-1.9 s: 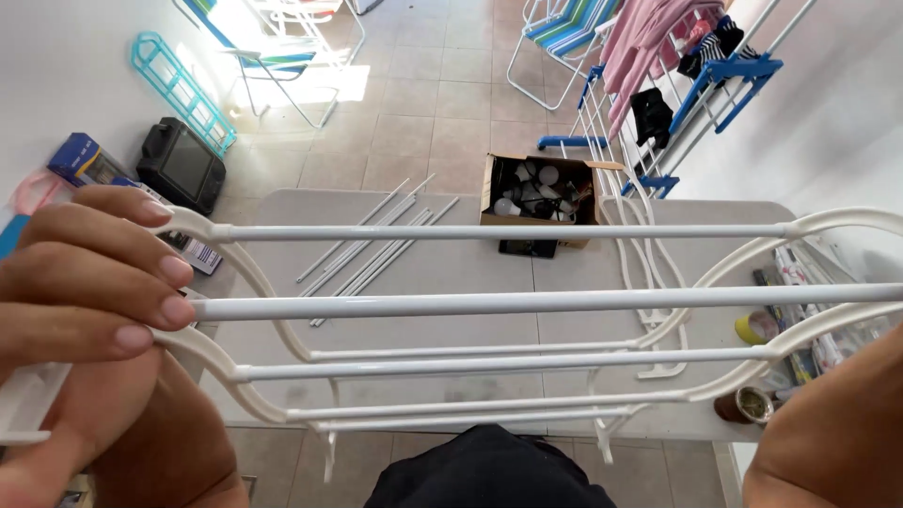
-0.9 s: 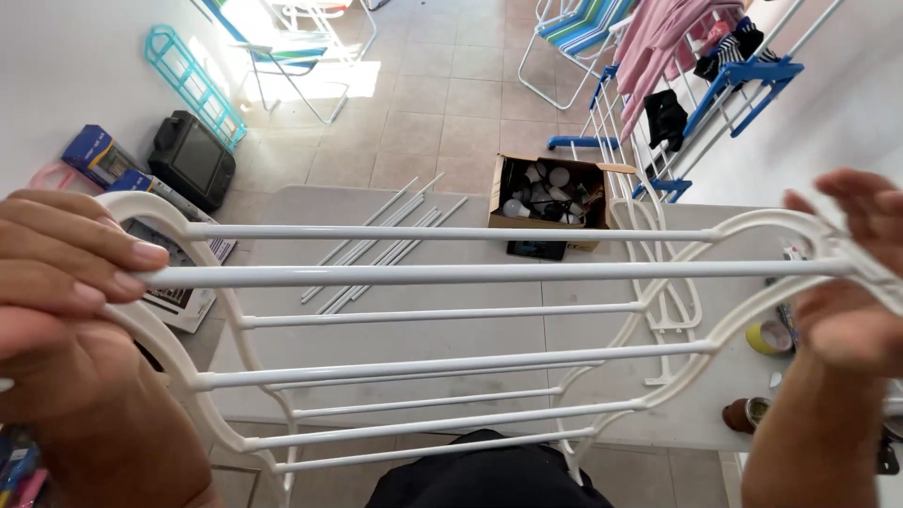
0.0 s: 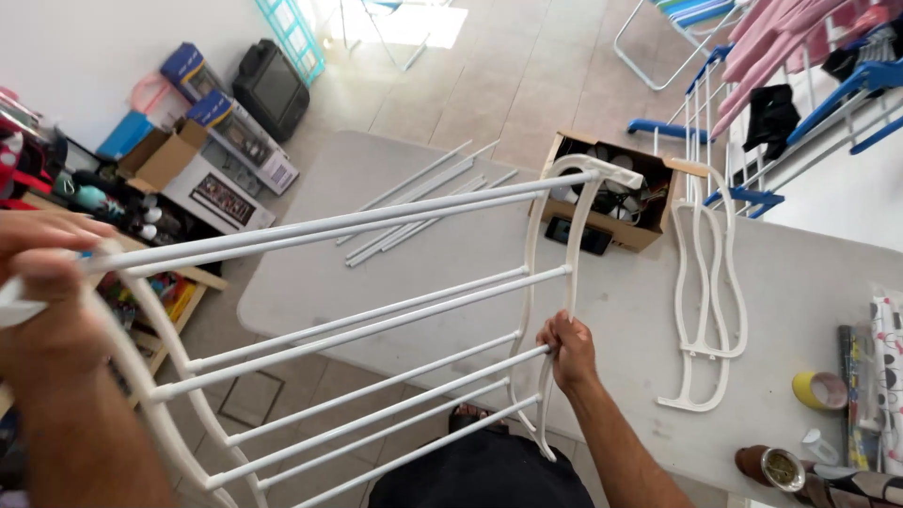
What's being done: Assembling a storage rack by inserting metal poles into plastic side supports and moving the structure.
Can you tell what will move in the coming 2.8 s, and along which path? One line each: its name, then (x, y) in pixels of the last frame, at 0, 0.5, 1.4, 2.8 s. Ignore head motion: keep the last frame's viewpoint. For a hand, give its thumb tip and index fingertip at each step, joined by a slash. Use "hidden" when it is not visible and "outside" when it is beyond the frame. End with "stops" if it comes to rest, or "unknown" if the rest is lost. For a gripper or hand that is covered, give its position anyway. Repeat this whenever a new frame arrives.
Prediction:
white rack section with metal poles: (360, 322) (326, 282) (125, 219) (230, 21)
left hand: (40, 255)/(73, 243) outside/(12, 431) outside (189, 90)/(190, 93)
right hand: (561, 309)/(559, 336) (498, 197)/(498, 220) (222, 114)/(246, 135) outside

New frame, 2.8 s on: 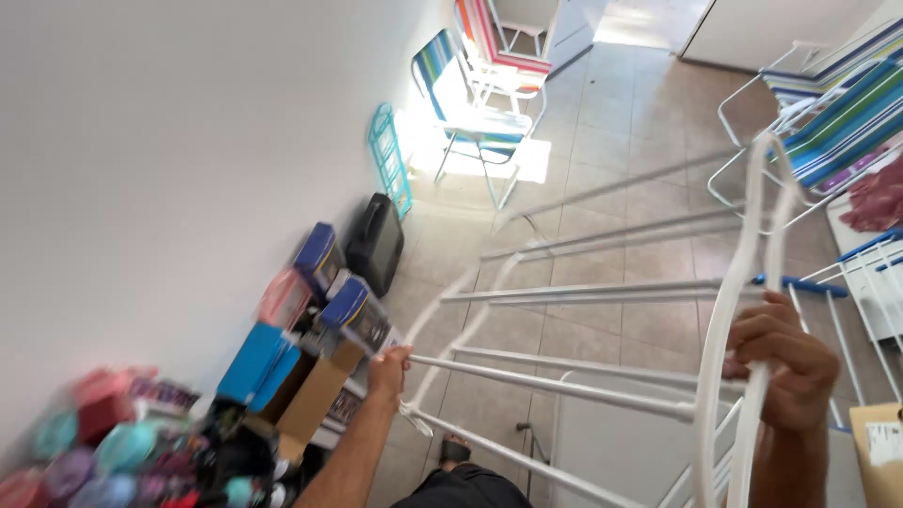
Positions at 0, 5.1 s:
white rack section with metal poles: (578, 325) outside
right hand: (719, 366)/(739, 376) outside

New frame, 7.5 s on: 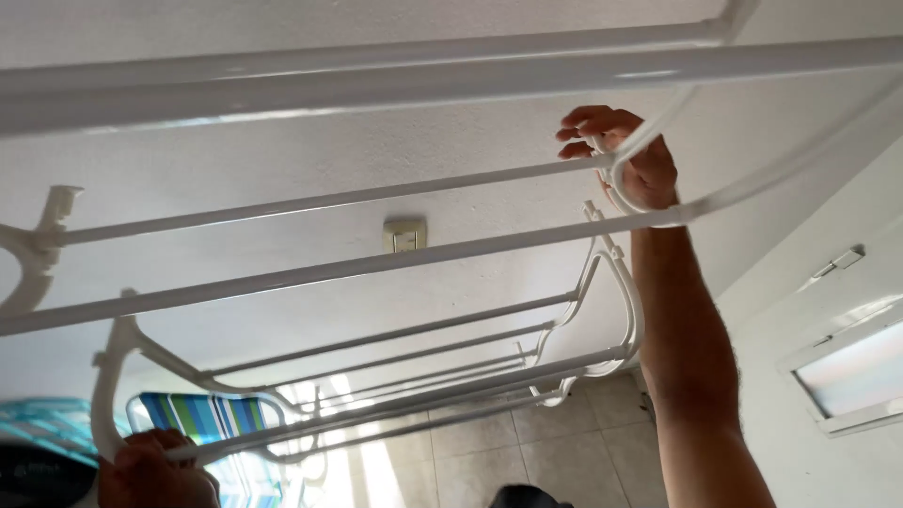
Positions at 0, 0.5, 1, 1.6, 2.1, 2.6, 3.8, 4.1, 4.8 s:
white rack section with metal poles: (395, 378) (391, 346) (389, 349) (382, 333) (389, 337) (394, 352) (398, 377) (399, 359) (388, 344)
white rack section with metal poles: (409, 127) (423, 185) (419, 202) (417, 185) (441, 139) (455, 166) (465, 254) (458, 207) (452, 188)
left hand: (144, 441)/(169, 441) (131, 436)/(164, 431) (100, 421)/(143, 418) (119, 411)/(152, 416) unknown
right hand: (623, 143)/(587, 128) (635, 174)/(602, 151) (638, 174)/(600, 121) (614, 154)/(576, 142) (650, 174)/(585, 148) (674, 203)/(608, 170) (712, 252)/(627, 163) (622, 214)/(619, 167) (639, 170)/(623, 167)

